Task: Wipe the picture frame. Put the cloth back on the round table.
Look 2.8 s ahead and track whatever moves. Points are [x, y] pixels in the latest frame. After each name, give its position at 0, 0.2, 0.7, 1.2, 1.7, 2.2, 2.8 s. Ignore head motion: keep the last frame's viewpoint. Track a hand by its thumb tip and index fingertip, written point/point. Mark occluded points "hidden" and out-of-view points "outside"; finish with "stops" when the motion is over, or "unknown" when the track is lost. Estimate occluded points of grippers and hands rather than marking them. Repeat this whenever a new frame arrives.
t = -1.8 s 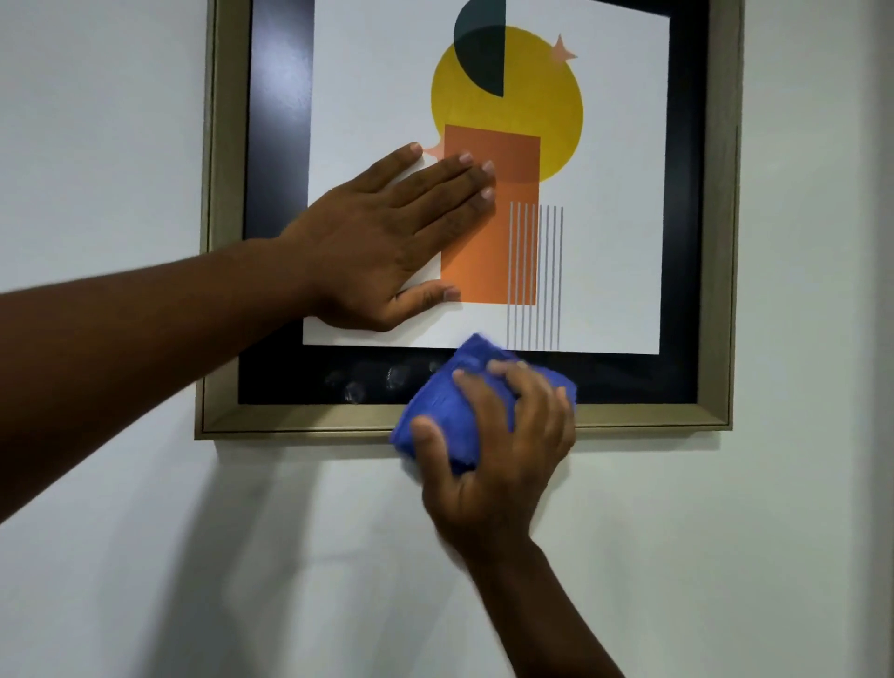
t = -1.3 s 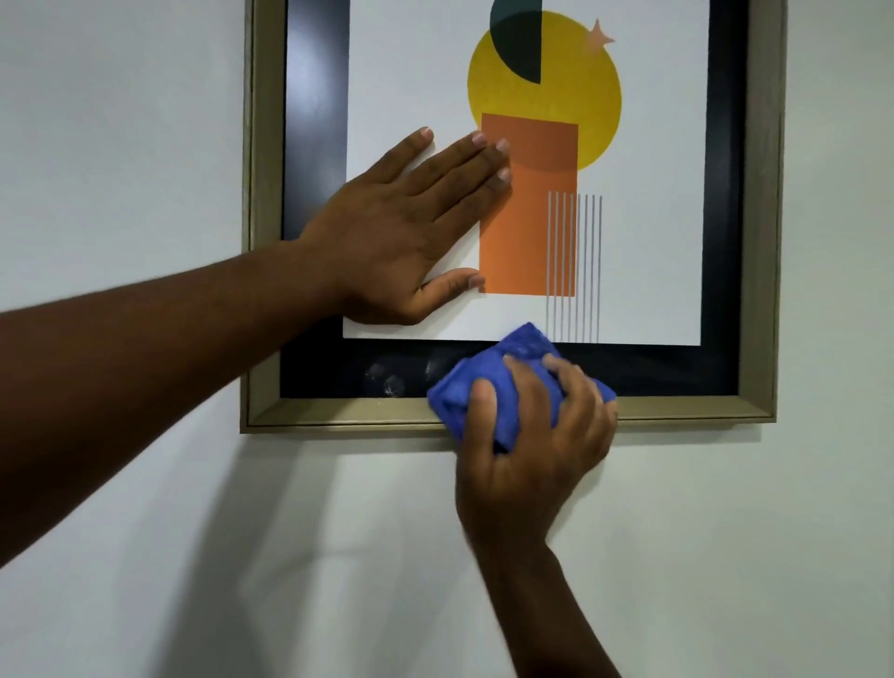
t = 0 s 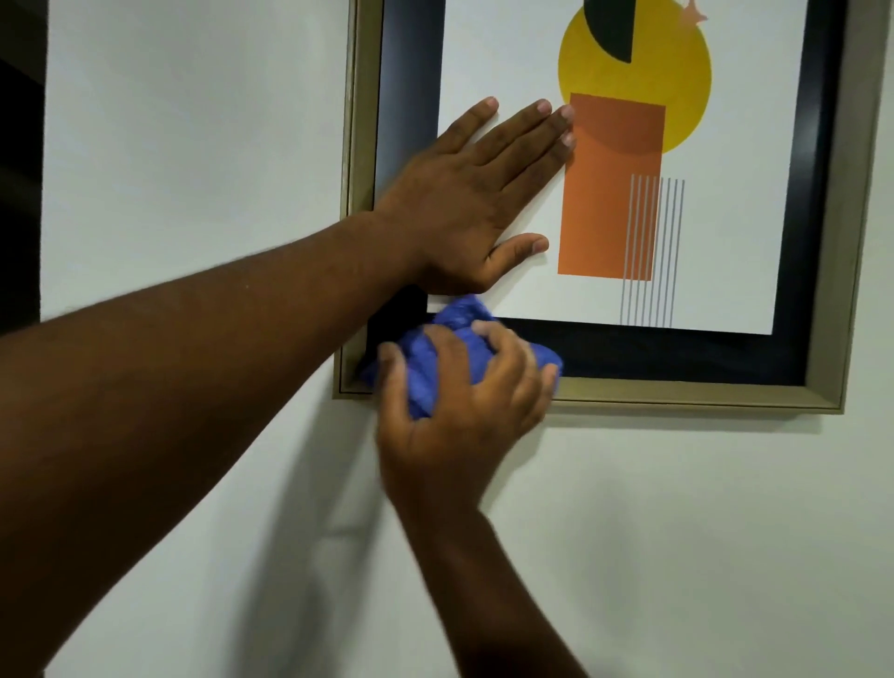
blue cloth: [458, 361] [428, 357] [636, 380] [747, 395] [801, 477] outside outside
left hand: [543, 234]/[565, 126] [543, 232]/[566, 127] [541, 234]/[560, 136] [707, 380]/[682, 360] [810, 448]/[764, 424] outside outside
right hand: [402, 350]/[427, 335] [381, 359]/[398, 338] [618, 377]/[611, 357] [692, 457]/[709, 359] [803, 524]/[791, 453] outside outside

